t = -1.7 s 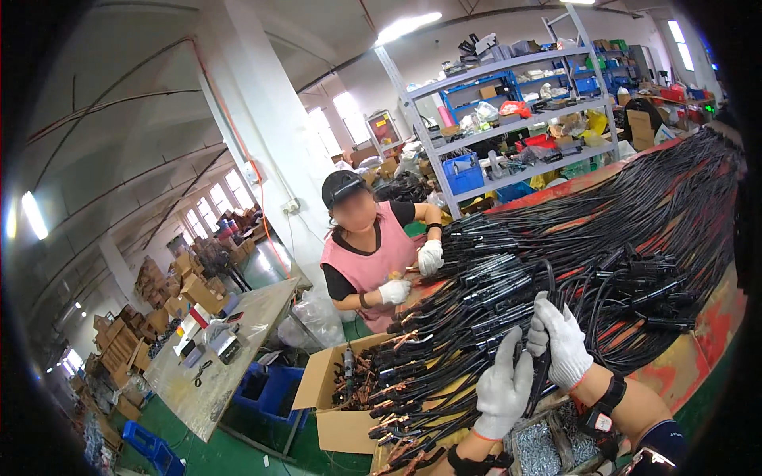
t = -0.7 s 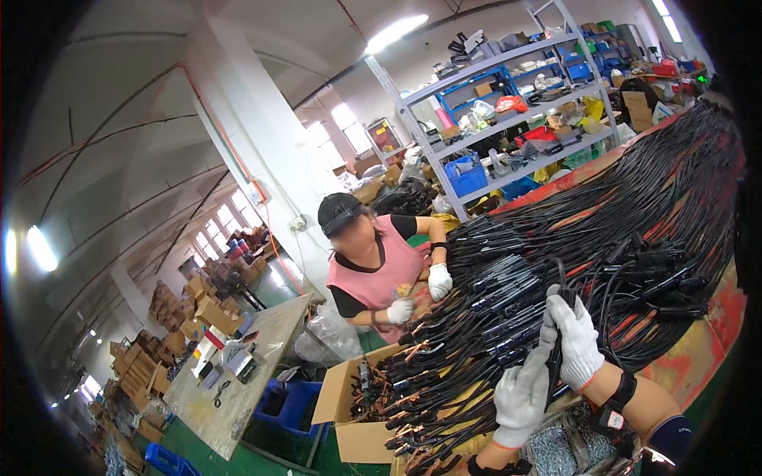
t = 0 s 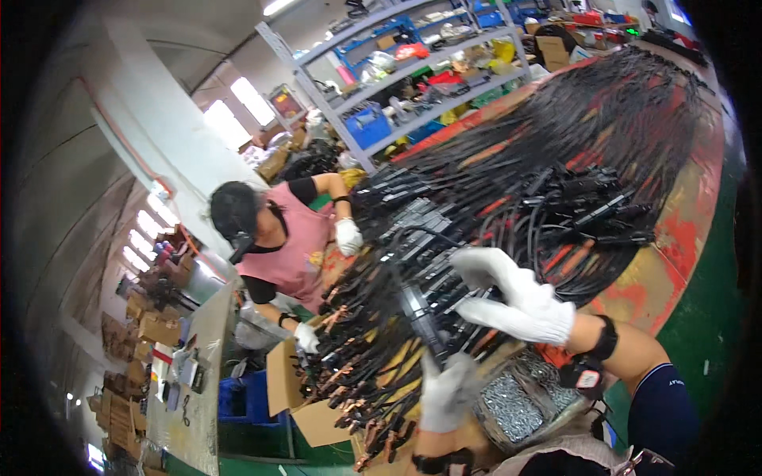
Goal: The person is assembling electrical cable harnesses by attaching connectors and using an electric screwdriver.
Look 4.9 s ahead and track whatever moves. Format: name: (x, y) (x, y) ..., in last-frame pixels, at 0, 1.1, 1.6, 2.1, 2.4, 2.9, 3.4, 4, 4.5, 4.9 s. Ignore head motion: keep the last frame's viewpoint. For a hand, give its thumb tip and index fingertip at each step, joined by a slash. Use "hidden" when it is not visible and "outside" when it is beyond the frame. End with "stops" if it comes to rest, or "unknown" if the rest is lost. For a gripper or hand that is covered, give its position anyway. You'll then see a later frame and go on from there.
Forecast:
orange and black electric screwdriver: (555, 355) (615, 299) (600, 333) (591, 344) (586, 344) (605, 325) (575, 313) (566, 344) (553, 327) (635, 281)
black cable with cylindrical handle: (423, 321) (484, 326) (478, 321) (480, 322) (479, 323) (480, 320) (481, 327) (489, 325) (484, 329) (475, 327)
left hand: (462, 364)/(450, 341) (508, 361)/(501, 340) (502, 354)/(494, 347) (504, 354)/(495, 344) (504, 351)/(496, 343) (490, 349)/(491, 344) (462, 347)/(492, 339) (473, 346)/(495, 338) (477, 351)/(496, 349) (499, 360)/(493, 348)
right hand: (468, 311)/(465, 259) (633, 283)/(617, 256) (582, 344)/(584, 324) (572, 350)/(584, 317) (563, 355)/(578, 317) (594, 327)/(598, 282) (555, 321)/(555, 283) (523, 354)/(556, 293) (499, 335)/(508, 325) (605, 286)/(621, 239)

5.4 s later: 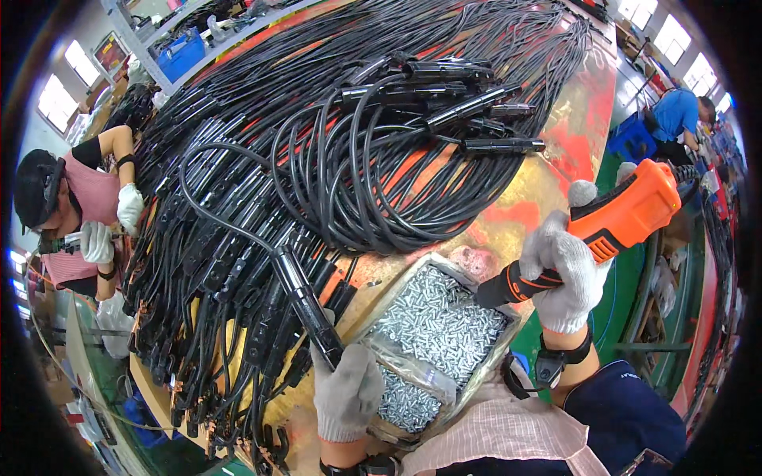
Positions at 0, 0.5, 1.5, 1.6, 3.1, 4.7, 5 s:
orange and black electric screwdriver: (588, 236) (578, 228) (454, 229) (455, 228) (337, 447) (416, 327) (416, 337)
black cable with cylindrical handle: (307, 306) (307, 306) (339, 285) (338, 285) (358, 258) (313, 325) (335, 317)
left hand: (360, 350)/(326, 319) (361, 352)/(327, 317) (374, 345)/(344, 318) (374, 346)/(344, 317) (387, 327)/(354, 300) (293, 327)/(258, 299) (256, 333)/(245, 340)
right hand: (563, 237)/(579, 187) (546, 230)/(586, 171) (456, 189)/(454, 153) (456, 190)/(453, 153) (319, 385)/(299, 351) (418, 354)/(392, 285) (435, 315)/(415, 264)

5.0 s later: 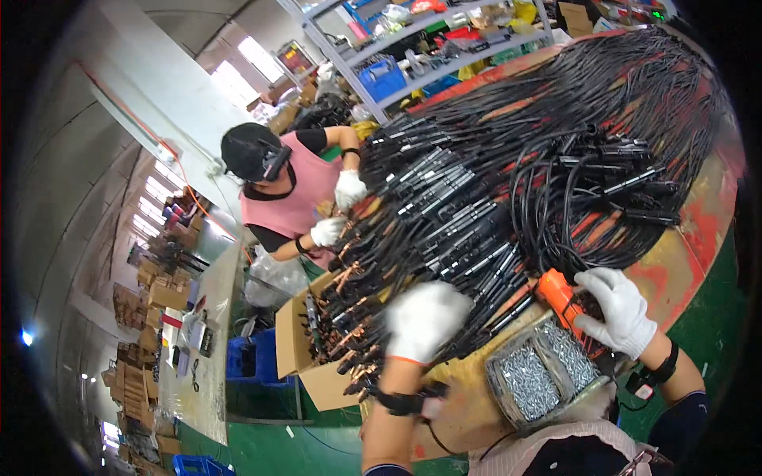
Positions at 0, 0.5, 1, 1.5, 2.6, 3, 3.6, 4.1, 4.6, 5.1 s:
orange and black electric screwdriver: (571, 315) (571, 315) (571, 315) (571, 315) (571, 315) (571, 315) (571, 315) (571, 315) (575, 318) (638, 275)
black cable with cylindrical handle: hidden hidden hidden hidden hidden (473, 340) (563, 287) (506, 270) (430, 333) (459, 296)
left hand: (464, 306)/(447, 312) (367, 408)/(361, 403) (421, 418)/(415, 420) (392, 403)/(387, 392) (417, 378)/(417, 356) (445, 327)/(458, 310) (529, 280)/(523, 245) (531, 317)/(487, 276) (462, 359)/(454, 346) (495, 322)/(480, 310)
right hand: (582, 322)/(581, 280) (563, 296)/(533, 272) (496, 291)/(489, 282) (513, 294)/(495, 278) (468, 325)/(450, 332) (486, 306)/(482, 299) (570, 185)/(573, 195) (483, 227)/(484, 220) (577, 348)/(582, 306) (642, 296)/(624, 244)

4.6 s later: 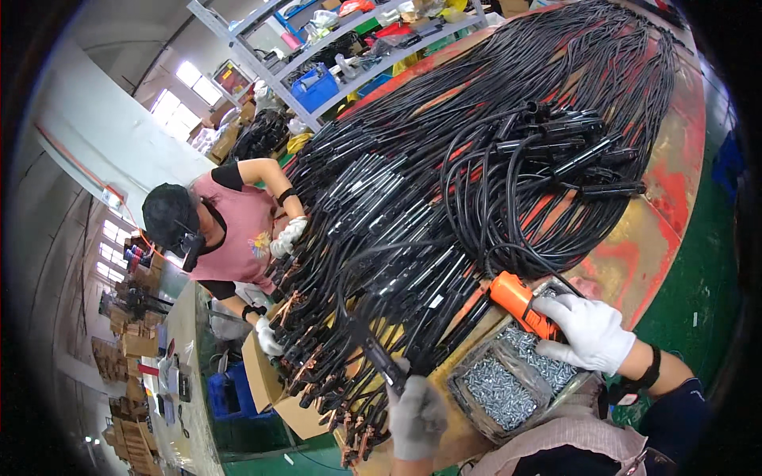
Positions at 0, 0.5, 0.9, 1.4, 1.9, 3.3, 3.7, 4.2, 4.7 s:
orange and black electric screwdriver: (536, 315) (601, 266) (565, 291) (566, 289) (550, 295) (531, 276) (527, 291) (471, 309) (551, 289)
black cable with cylindrical handle: (376, 355) (401, 311) (401, 314) (400, 312) (401, 313) (406, 322) (411, 322) (406, 314) (408, 320)
left hand: (415, 378)/(406, 364) (445, 333)/(428, 321) (444, 334)/(428, 318) (448, 333)/(429, 316) (448, 335)/(429, 320) (397, 351)/(435, 341) (420, 345)/(433, 331) (410, 342)/(435, 329) (431, 342)/(447, 339)
right hand: (543, 348)/(541, 302) (611, 290)/(581, 229) (567, 286)/(555, 287) (551, 298)/(549, 256) (524, 308)/(555, 246) (525, 277)/(524, 233) (483, 298)/(476, 276) (449, 321)/(476, 248) (519, 290)/(537, 225)

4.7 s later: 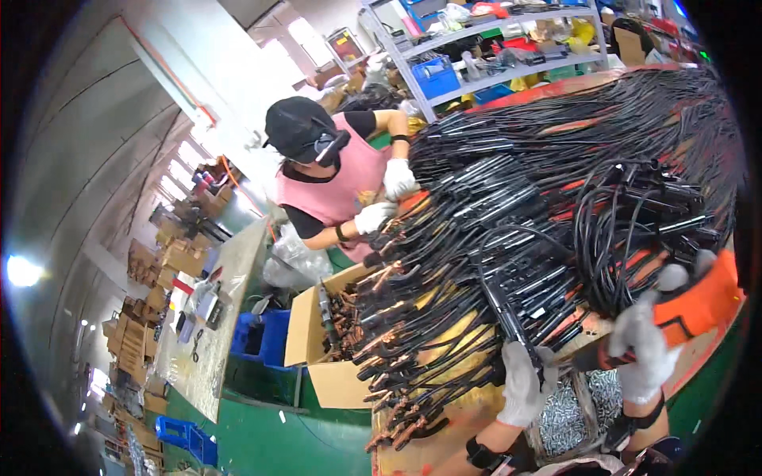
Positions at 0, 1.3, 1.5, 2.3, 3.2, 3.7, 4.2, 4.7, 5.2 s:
orange and black electric screwdriver: (667, 321) (697, 322) (712, 315) (692, 310) (679, 311) (711, 322) (714, 343) (716, 358) (715, 355)
black cable with cylindrical handle: (510, 321) (515, 323) (522, 325) (513, 326) (514, 325) (535, 336) (544, 321) stops
left hand: (522, 349)/(537, 351) (556, 356)/(542, 340) (564, 366)/(554, 350) (552, 375)/(554, 358) (554, 361)/(542, 350) (560, 375)/(543, 348) (559, 369)/(551, 337) stops
right hand: (644, 316)/(665, 265) (689, 310)/(700, 288) (697, 307)/(725, 269) (678, 305)/(695, 275) (662, 305)/(678, 282) (696, 314)/(716, 278) (707, 333)/(727, 306) unknown

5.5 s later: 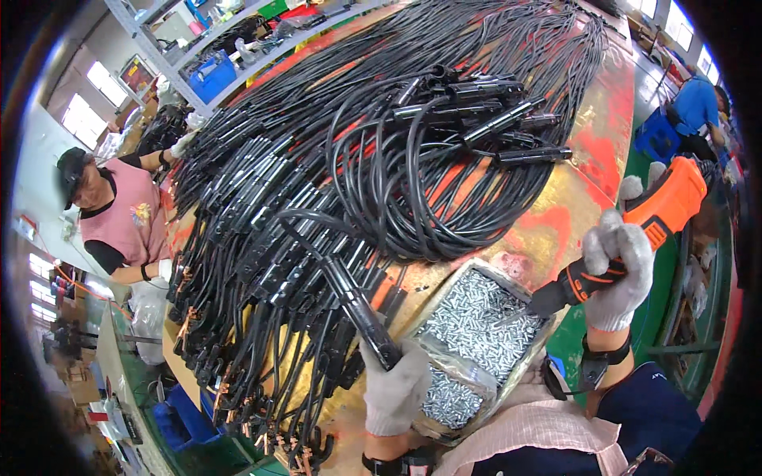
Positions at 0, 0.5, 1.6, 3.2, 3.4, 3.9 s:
orange and black electric screwdriver: (625, 238) (529, 230) (463, 300) (421, 301) (410, 294) (379, 287)
black cable with cylindrical handle: (362, 312) (363, 309) (373, 304) (373, 296) (371, 295) (362, 292)
left hand: (414, 350)/(378, 323) (420, 347)/(390, 321) (438, 345)/(388, 323) (423, 333)/(401, 309) (419, 328)/(401, 307) (417, 329)/(402, 309)
right hand: (626, 230)/(628, 180) (536, 204)/(534, 199) (420, 299)/(404, 308) (548, 332)/(406, 158) (524, 315)/(386, 173) (514, 276)/(357, 179)

